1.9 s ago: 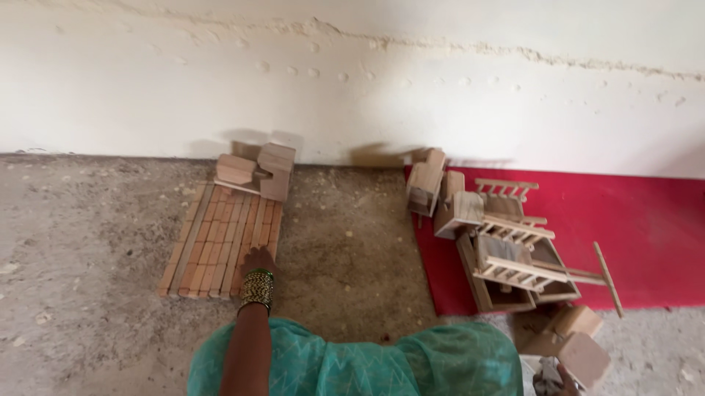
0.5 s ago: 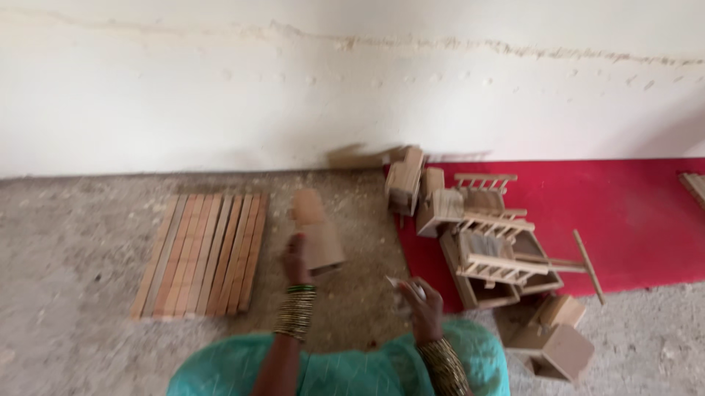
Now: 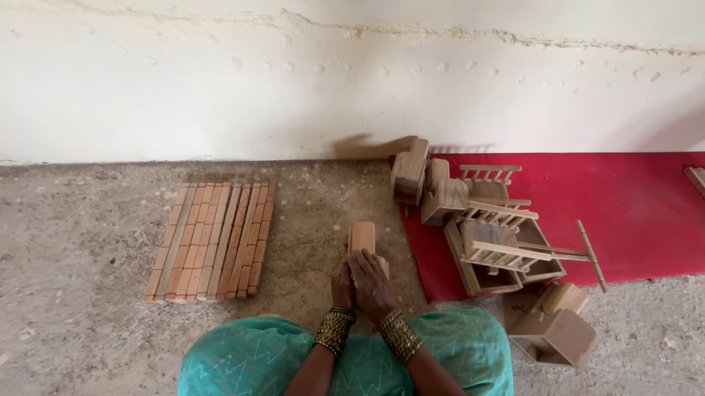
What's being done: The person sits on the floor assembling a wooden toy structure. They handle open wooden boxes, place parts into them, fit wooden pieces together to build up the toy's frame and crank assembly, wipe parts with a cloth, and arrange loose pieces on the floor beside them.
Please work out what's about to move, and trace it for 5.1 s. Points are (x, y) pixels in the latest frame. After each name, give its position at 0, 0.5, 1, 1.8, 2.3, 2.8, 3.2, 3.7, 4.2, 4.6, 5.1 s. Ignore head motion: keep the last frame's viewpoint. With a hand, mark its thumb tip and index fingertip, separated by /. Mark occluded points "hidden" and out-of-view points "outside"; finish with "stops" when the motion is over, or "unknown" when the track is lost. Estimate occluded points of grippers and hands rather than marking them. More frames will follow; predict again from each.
wooden toy truck body: (365, 253) (363, 251) (363, 255) (358, 253) (342, 259) (342, 259) (341, 260) (338, 260) (349, 258) (350, 264) (337, 252)
small whitish wiping cloth: (395, 265) (381, 257) (367, 250) (364, 272) (348, 277) (337, 269) hidden hidden hidden (387, 250) (317, 241)
left hand: (344, 257)/(361, 261) (351, 257)/(348, 245) (356, 276)/(342, 257) (362, 262)/(355, 249) (318, 252)/(318, 254) (312, 255)/(315, 258) (314, 252)/(312, 260) (302, 253)/(307, 278) (346, 260)/(342, 259) (306, 244)/(322, 258) (282, 250)/(303, 247)
right hand: (356, 276)/(354, 255) (355, 261)/(355, 244) (368, 250)/(366, 241) (359, 268)/(368, 259) (355, 283)/(348, 269) (333, 274)/(337, 258) (355, 260)/(353, 268) (357, 255)/(360, 259) (366, 270)/(363, 264) (391, 240)/(385, 239) (323, 260)/(316, 243)

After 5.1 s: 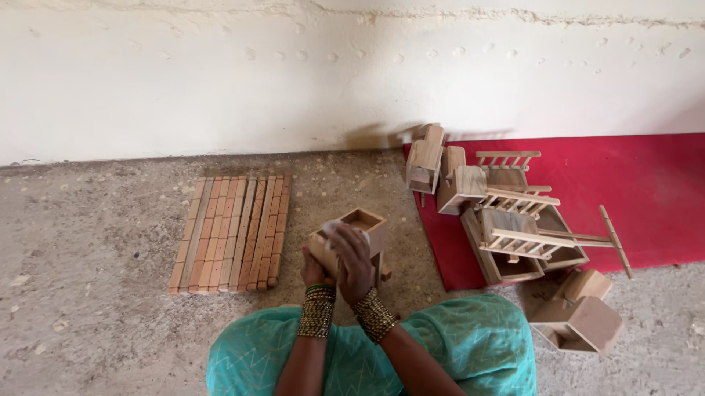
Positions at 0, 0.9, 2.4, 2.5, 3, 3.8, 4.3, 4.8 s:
wooden toy truck body: (355, 242) (372, 270) (358, 270) (360, 270) (366, 252) (379, 254) (373, 257) (381, 255)
small whitish wiping cloth: (336, 232) hidden hidden hidden (392, 278) hidden hidden hidden
left hand: (299, 242)/(320, 238) (331, 235)/(342, 262) (360, 271)/(318, 255) (365, 278)/(324, 255) (368, 276)/(364, 264) (379, 272)/(376, 257) stops
right hand: (343, 250)/(335, 234) (390, 260)/(375, 257) (381, 266)/(382, 273) (382, 266)/(381, 271) (396, 261)/(394, 258) (374, 261)/(364, 243) (368, 234)/(373, 235) (371, 221)/(379, 222)

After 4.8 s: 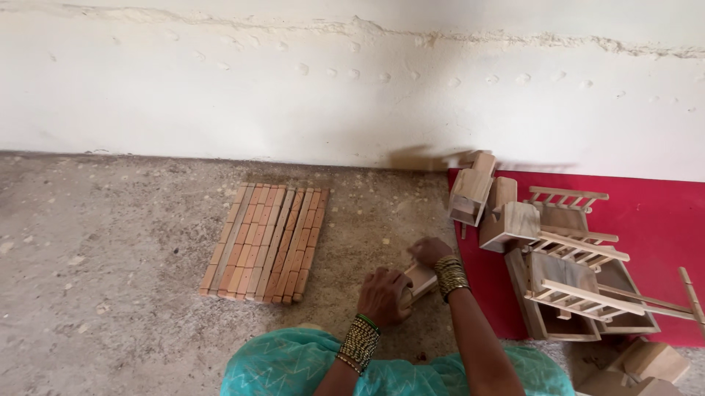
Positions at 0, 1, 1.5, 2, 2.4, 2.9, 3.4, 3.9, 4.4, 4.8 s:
wooden toy truck body: (412, 285) (409, 283) (410, 283) (410, 285) (411, 292) (464, 270) (483, 268) (488, 267) (483, 272) (492, 255)
small whitish wiping cloth: hidden (430, 260) (447, 269) (397, 313) (413, 316) (485, 292) (498, 298) (513, 292) (515, 301) (515, 291)
left hand: (409, 307)/(406, 283) (406, 302)/(405, 281) (405, 302)/(403, 288) (396, 277)/(386, 262) (394, 284)/(392, 270) (446, 256)/(436, 262) (472, 265)/(469, 265) (479, 257)/(474, 259) (481, 269)/(477, 275) (498, 246)/(488, 248)
right hand: (406, 246)/(413, 248) (425, 246)/(436, 245) (448, 251)/(442, 256) (397, 303)/(393, 304) (392, 311)/(410, 316) (469, 292)/(483, 282) (487, 298)/(507, 282) (498, 289)/(519, 276) (506, 301)/(522, 284) (510, 288)/(524, 274)

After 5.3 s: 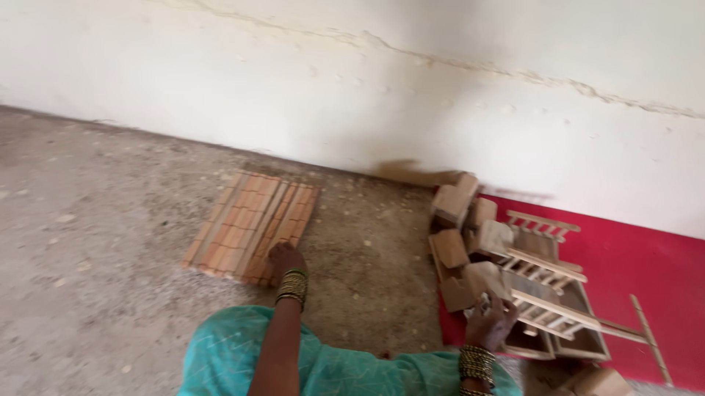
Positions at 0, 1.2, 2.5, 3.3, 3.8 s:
small whitish wiping cloth: (481, 305) (438, 300) hidden (371, 332) (514, 312)
long wooden stick: (291, 238) (358, 253) (344, 266) (317, 277) (531, 244)
left hand: (303, 250)/(283, 243) (353, 244)/(343, 235) (341, 245)/(347, 252) (278, 237)/(304, 234) (295, 255)/(266, 249)
right hand: (481, 300)/(490, 291) (433, 289)/(433, 288) (370, 302)/(380, 296) (361, 342)/(361, 333) (509, 309)/(529, 306)

